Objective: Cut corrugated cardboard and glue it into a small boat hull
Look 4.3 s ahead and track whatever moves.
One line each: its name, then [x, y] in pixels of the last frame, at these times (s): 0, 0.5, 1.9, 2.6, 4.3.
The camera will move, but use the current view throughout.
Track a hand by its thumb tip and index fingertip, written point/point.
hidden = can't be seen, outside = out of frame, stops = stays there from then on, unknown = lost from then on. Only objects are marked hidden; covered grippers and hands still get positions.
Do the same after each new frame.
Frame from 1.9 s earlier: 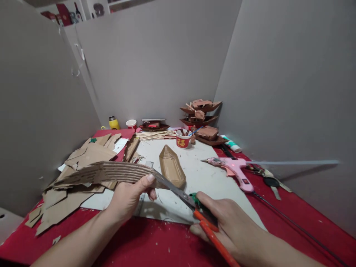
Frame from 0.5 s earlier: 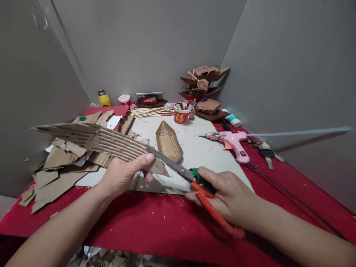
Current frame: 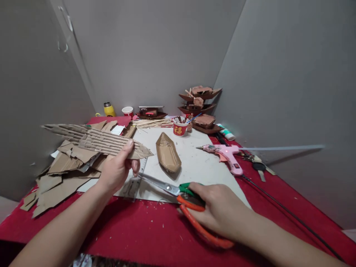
scissors with green and orange handles: [181, 194] [168, 207] [171, 210] stops
pointed corrugated cardboard piece: [99, 141] [130, 151] [188, 203] [178, 142] [172, 173]
brown cardboard boat hull: [168, 154] [168, 154] [168, 154] [167, 163] hidden
left hand: [135, 142]/[136, 162] [156, 166]/[146, 181] unknown
right hand: [184, 203]/[193, 203] [183, 208]/[182, 207] [200, 191]/[189, 189] [178, 133]/[180, 134] [173, 155]/[175, 158]

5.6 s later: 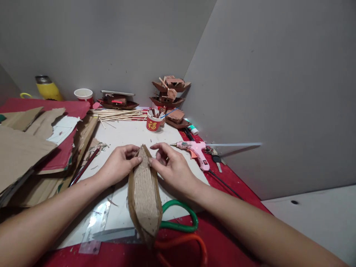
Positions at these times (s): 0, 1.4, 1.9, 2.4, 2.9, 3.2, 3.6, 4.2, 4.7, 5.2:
pointed corrugated cardboard piece: [145, 190] [143, 189] [157, 155] [159, 152] [165, 136] [162, 137] [149, 143] [148, 144] [148, 144] [151, 143]
brown cardboard boat hull: [144, 195] [140, 192] [157, 151] [159, 148] [166, 131] [163, 131] [150, 138] [150, 139] [149, 140] [153, 138]
left hand: [146, 160]/[146, 154] [148, 159]/[149, 154] [152, 167]/[150, 156] [150, 162]/[150, 154] [149, 148]/[144, 141] [137, 140]/[135, 136] [131, 137]/[134, 135] [129, 135]/[129, 131] [131, 137]/[131, 133] [130, 136]/[133, 132]
right hand: [151, 160]/[150, 151] [148, 156]/[142, 153] [167, 134]/[164, 128] [171, 133]/[167, 129] [183, 122]/[182, 122] [183, 124]/[183, 118] [171, 134]/[168, 123] [170, 134]/[161, 129] [167, 136]/[161, 133] [173, 134]/[166, 128]

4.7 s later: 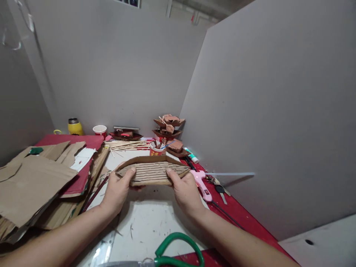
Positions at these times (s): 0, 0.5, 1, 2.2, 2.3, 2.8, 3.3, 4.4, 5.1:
pointed corrugated cardboard piece: [151, 173] [154, 172] [154, 172] [152, 172] [152, 172] [151, 175] [154, 173] [158, 193] [159, 195]
brown cardboard boat hull: [151, 170] [154, 168] [154, 169] [152, 169] [152, 169] [151, 172] [154, 170] [157, 190] [158, 191]
left hand: [138, 167]/[138, 163] [137, 165]/[140, 162] [138, 166]/[139, 163] [137, 167]/[136, 162] [137, 167]/[137, 165] [140, 172]/[142, 175] [139, 165]/[133, 157] [148, 203]/[145, 209] [149, 205]/[149, 211]
right hand: [166, 166]/[162, 163] [171, 165]/[166, 159] [171, 166]/[166, 159] [167, 167]/[164, 160] [166, 167]/[163, 162] [163, 170]/[161, 165] [166, 170]/[164, 163] [184, 179]/[181, 171] [167, 205]/[166, 206]

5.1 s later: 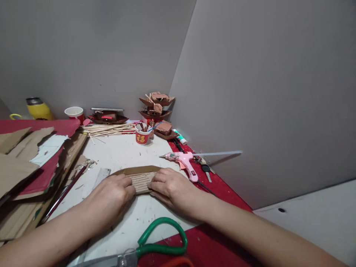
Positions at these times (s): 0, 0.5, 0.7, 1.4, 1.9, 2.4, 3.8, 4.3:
pointed corrugated cardboard piece: [142, 182] [141, 183] [140, 183] [144, 173] [148, 172] outside [129, 205] [130, 210]
brown cardboard boat hull: [142, 179] [141, 179] [140, 179] [144, 169] [148, 167] outside [124, 206] [125, 212]
left hand: [131, 194]/[131, 201] [134, 195]/[133, 167] [133, 195]/[130, 179] [133, 189]/[129, 169] [134, 195]/[129, 162] [148, 219]/[143, 191] [120, 185]/[115, 167] [122, 187]/[121, 174]
right hand: [151, 192]/[150, 192] [151, 191]/[154, 195] [152, 193]/[150, 187] [165, 175]/[165, 141] [163, 160]/[160, 165] [151, 206]/[141, 206] [136, 243]/[132, 223] [134, 245]/[131, 223]

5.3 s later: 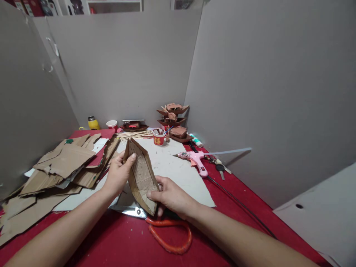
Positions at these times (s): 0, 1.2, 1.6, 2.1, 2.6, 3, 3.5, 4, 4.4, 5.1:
pointed corrugated cardboard piece: [144, 175] [159, 211] [159, 211] [153, 204] [152, 207] [151, 202] hidden hidden hidden hidden
brown cardboard boat hull: [141, 177] [157, 212] [157, 212] [151, 205] [150, 207] [149, 204] [117, 199] [108, 188] [107, 189] [102, 187]
pink hot glue gun: [195, 159] [195, 159] [195, 159] [195, 159] [193, 154] [205, 149] [216, 164] [205, 166] [195, 167] [199, 171]
left hand: [138, 155]/[139, 151] [151, 176]/[157, 176] [151, 174]/[155, 178] [150, 167]/[147, 168] [149, 168]/[145, 168] [147, 167]/[145, 167] [143, 167]/[145, 165] [136, 161]/[145, 169] [134, 161]/[144, 168] [127, 159]/[134, 164]
right hand: [146, 197]/[144, 188] [156, 173]/[154, 177] [156, 174]/[152, 177] [169, 161]/[168, 158] [194, 159]/[195, 156] [195, 152]/[189, 158] [198, 167]/[195, 180] unknown

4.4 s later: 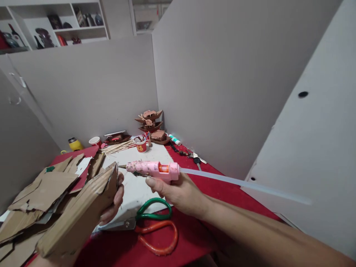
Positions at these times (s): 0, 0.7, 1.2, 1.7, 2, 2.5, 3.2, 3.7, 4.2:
brown cardboard boat hull: [83, 211] [85, 211] [86, 211] [109, 207] [119, 205] [136, 223] [138, 226] stops
pink hot glue gun: [156, 171] [155, 174] [155, 175] [161, 166] [168, 166] [169, 173] stops
right hand: [145, 179]/[141, 185] [145, 185]/[130, 170] [145, 185]/[131, 167] [155, 175]/[146, 168] [169, 173]/[174, 169] [138, 189]/[143, 194] [143, 189]/[148, 201] [142, 188]/[145, 201] [141, 187]/[138, 194]

